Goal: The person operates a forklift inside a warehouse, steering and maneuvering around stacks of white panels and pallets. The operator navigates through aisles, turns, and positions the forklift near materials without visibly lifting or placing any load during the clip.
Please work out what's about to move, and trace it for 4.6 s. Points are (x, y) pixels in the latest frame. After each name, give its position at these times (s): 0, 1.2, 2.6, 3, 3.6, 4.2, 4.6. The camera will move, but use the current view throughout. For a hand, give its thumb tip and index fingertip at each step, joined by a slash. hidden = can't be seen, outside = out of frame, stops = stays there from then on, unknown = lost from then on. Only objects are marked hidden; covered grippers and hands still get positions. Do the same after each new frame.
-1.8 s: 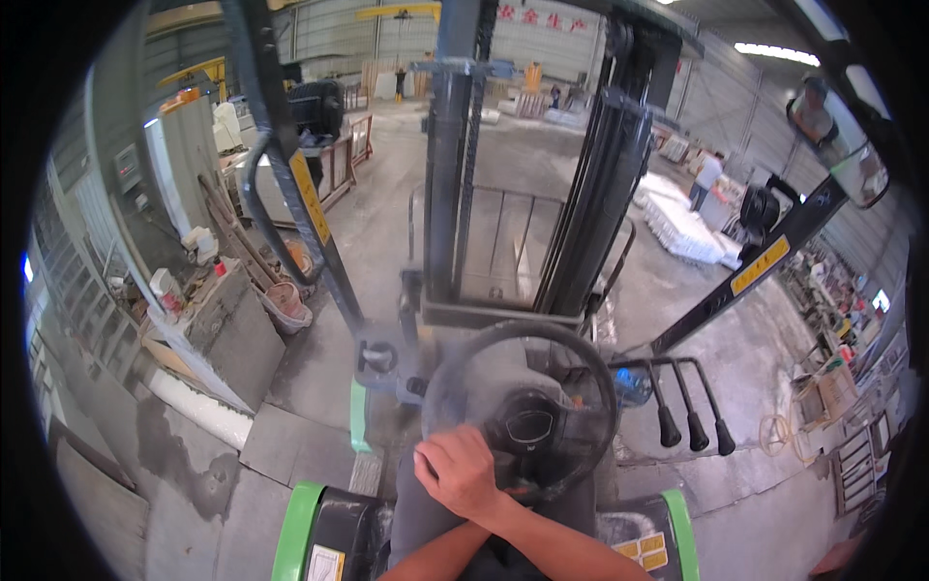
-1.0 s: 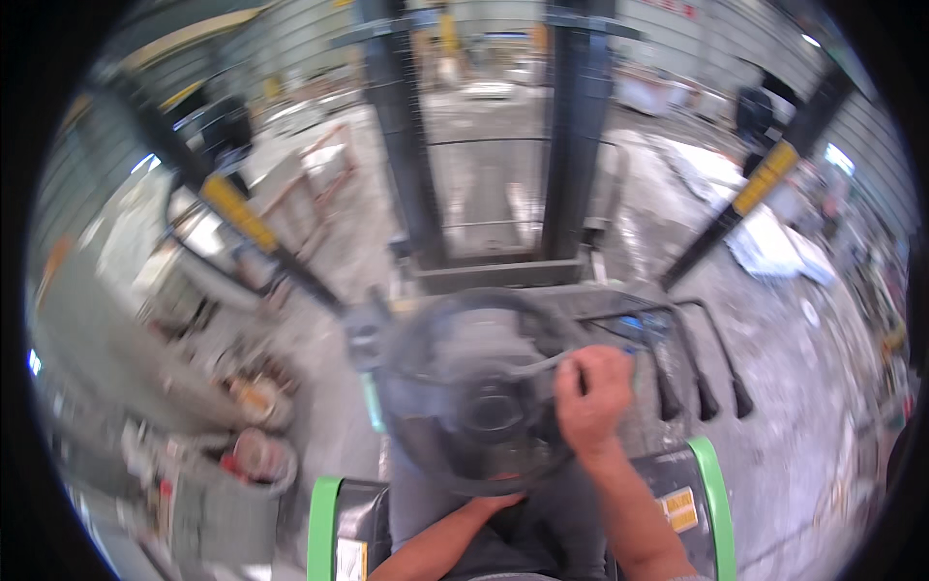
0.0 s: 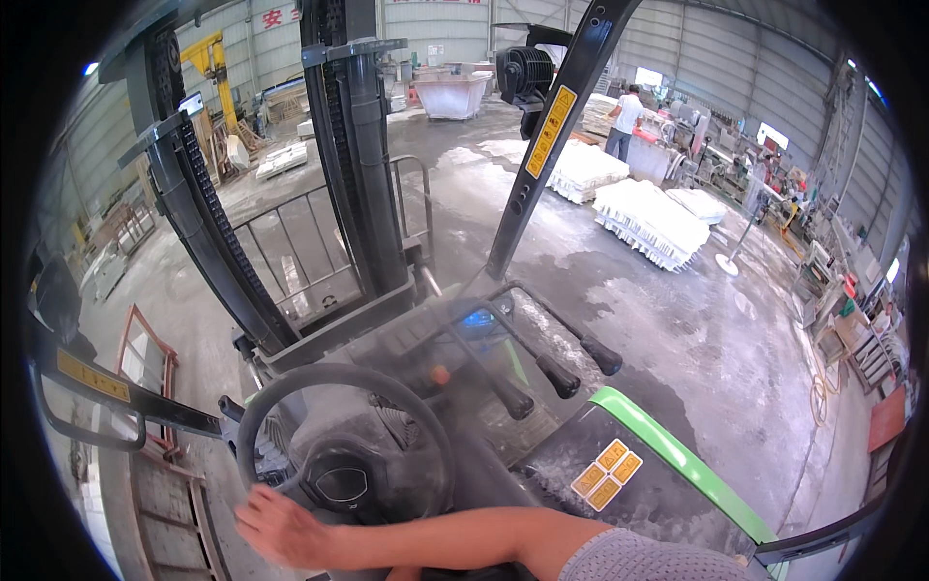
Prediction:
black steering wheel: (345, 462) (330, 304) (330, 304) (330, 304) (315, 133) (324, 132) (326, 124)
black hydraulic tilt lever: (557, 376) (468, 248) (453, 148) (505, 216) stops
right hand: (250, 535)/(252, 531) (377, 204)/(379, 198) (387, 121)/(391, 124) (319, 149)/(322, 140) (309, 123)/(311, 121) (334, 135)/(335, 132) (308, 137)/(310, 133)

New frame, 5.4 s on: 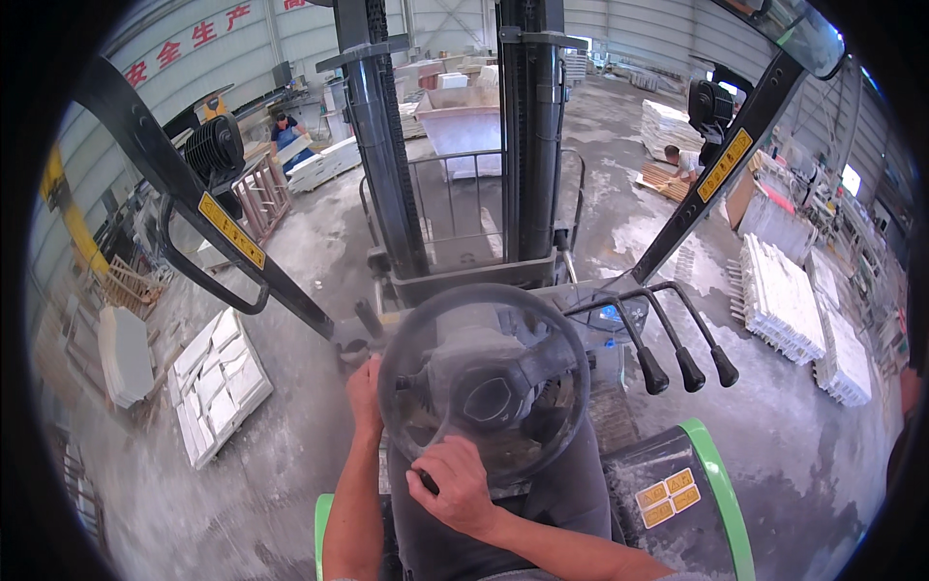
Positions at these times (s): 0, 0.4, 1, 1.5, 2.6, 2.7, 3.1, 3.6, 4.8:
black steering wheel: (483, 386) (468, 347) (461, 303) (448, 277) (469, 205) (470, 199) (473, 174) (473, 157) (469, 134)
black hydraulic tilt lever: (690, 370) (690, 370) (690, 370) (690, 370) (690, 370) (690, 370) (690, 370) (690, 370) (560, 148)
left hand: (374, 357)/(380, 379) (370, 309)/(376, 329) (378, 263)/(384, 277) (381, 241)/(384, 247) (413, 192)/(412, 205) (416, 186)/(416, 200) (425, 167)/(426, 180) (430, 155)/(430, 166) (423, 160)/(424, 165)
right hand: (416, 471)/(421, 467) (459, 410)/(463, 403) (507, 272)/(510, 268) (357, 258)/(362, 251) (406, 187)/(409, 184) (411, 175)/(414, 173) (444, 128)/(447, 127) (458, 116)/(461, 115) (551, 144)/(556, 152)

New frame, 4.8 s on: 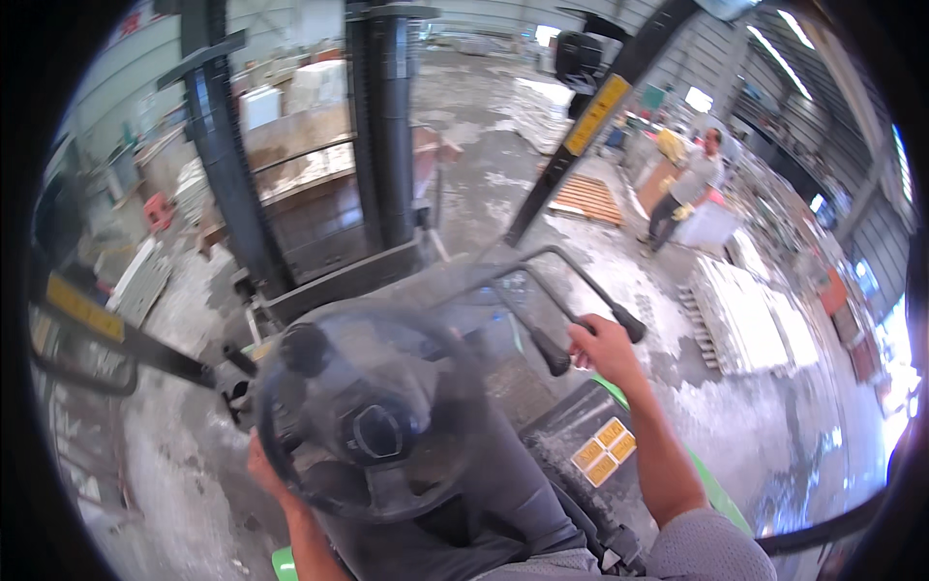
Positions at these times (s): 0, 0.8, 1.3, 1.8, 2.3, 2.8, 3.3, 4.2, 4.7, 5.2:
black steering wheel: (370, 414) (370, 414) (370, 414) (370, 414) (476, 386) (522, 463) (568, 533) (674, 482) (734, 521) outside
black hydraulic tilt lever: (588, 331) (594, 377) (600, 364) (631, 257) hidden hidden hidden hidden hidden hidden
left hand: (264, 435)/(271, 436) (262, 438)/(278, 442) (275, 432)/(293, 442) (343, 420)/(355, 424) (375, 388)/(364, 383) (394, 421)/(387, 419) (447, 511)/(432, 505) (603, 519)/(586, 506) (667, 537)/(653, 522) outside
right hand: (569, 330)/(569, 331) (583, 380)/(585, 375) (589, 373)/(589, 365) (615, 280)/(623, 263) (432, 261)/(420, 230) unknown

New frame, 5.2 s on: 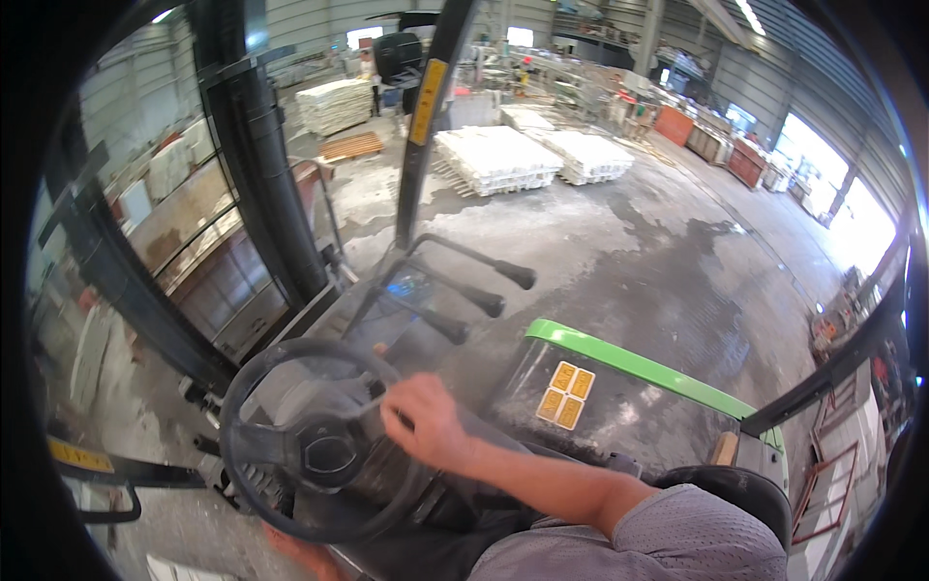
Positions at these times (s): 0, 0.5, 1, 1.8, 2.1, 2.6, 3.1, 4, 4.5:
black steering wheel: (325, 442) (347, 465) (354, 494) (313, 508) (315, 525) (336, 554) (362, 565) (327, 574) outside
left hand: (274, 515)/(273, 504) (294, 543)/(283, 529) (317, 537)/(315, 532) (268, 546)/(273, 538) (258, 554)/(270, 551) (269, 559)/(277, 558) (251, 551)/(257, 542) (392, 579)/outside (396, 580)/outside
right hand: (388, 412)/(390, 406) (301, 576)/(287, 565) (292, 469)/(288, 458) (306, 422)/(306, 415) (332, 449)/(334, 445) (409, 520)/(412, 520) outside (381, 577)/(391, 576) (319, 525)/(329, 519)

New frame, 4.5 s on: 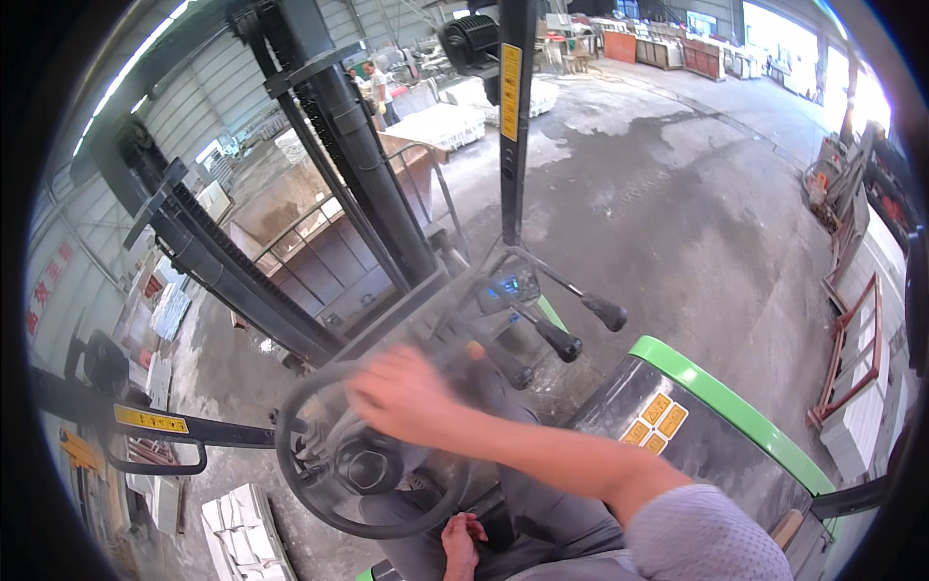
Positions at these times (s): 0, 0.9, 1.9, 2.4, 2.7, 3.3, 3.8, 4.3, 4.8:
black steering wheel: (373, 450) (339, 449) (392, 445) (398, 424) (368, 423) (329, 427) (324, 434) (374, 439) (419, 427)
left hand: (460, 514)/(473, 518) (430, 504)/(442, 509) (467, 500)/(477, 503) (396, 492)/(401, 486) (313, 468)/(323, 458) (262, 434)/(285, 451) (257, 438)/(276, 456) (301, 447)/(309, 460) (326, 446)/(340, 450)
right hand: (352, 397)/(360, 394) (367, 546)/(370, 542) (285, 406)/(288, 405) (353, 520)/(351, 516) (411, 446)/(411, 445) (369, 473)/(371, 466) (366, 470)/(369, 465) (418, 476)/(418, 476) (459, 405)/(459, 402)

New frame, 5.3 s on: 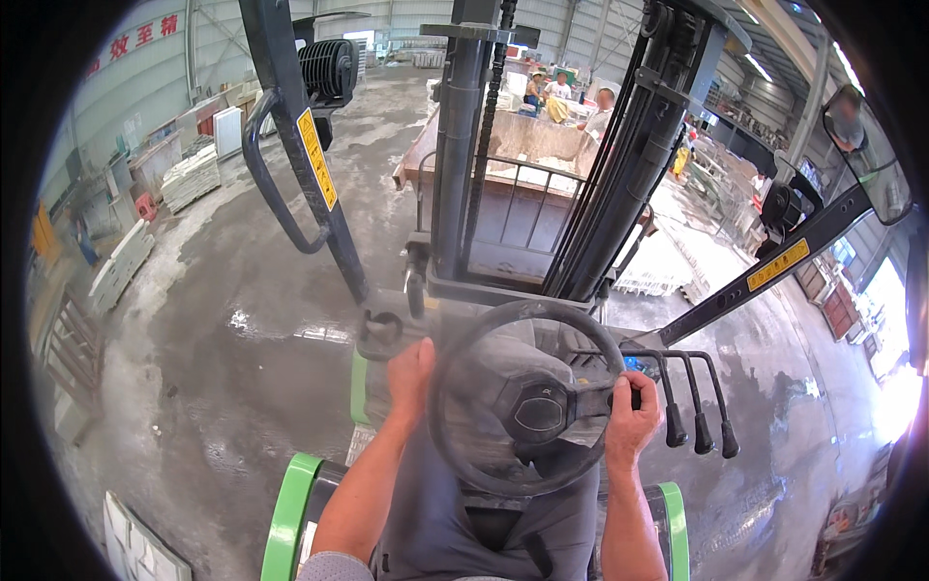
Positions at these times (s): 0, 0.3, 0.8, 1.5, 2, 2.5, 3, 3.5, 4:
black hydraulic lift lever: (675, 426) (675, 426) (675, 426) (675, 426) (675, 426) (675, 426) (677, 424) (701, 406) (703, 405)
left hand: (428, 339)/(429, 356) (434, 341)/(436, 356) (427, 348)/(430, 364) (430, 340)/(431, 357) (433, 336)/(426, 351) (426, 342)/(430, 360) (420, 360)/(426, 377) (417, 371)/(424, 390) (413, 372)/(423, 391)
right hand: (624, 380)/(623, 378) (631, 384)/(631, 383) (629, 388)/(629, 385) (628, 374)/(628, 371) (626, 373)/(627, 370) (625, 377)/(626, 376) (666, 415)/(672, 405) (706, 399)/(704, 392) (710, 395)/(707, 389)

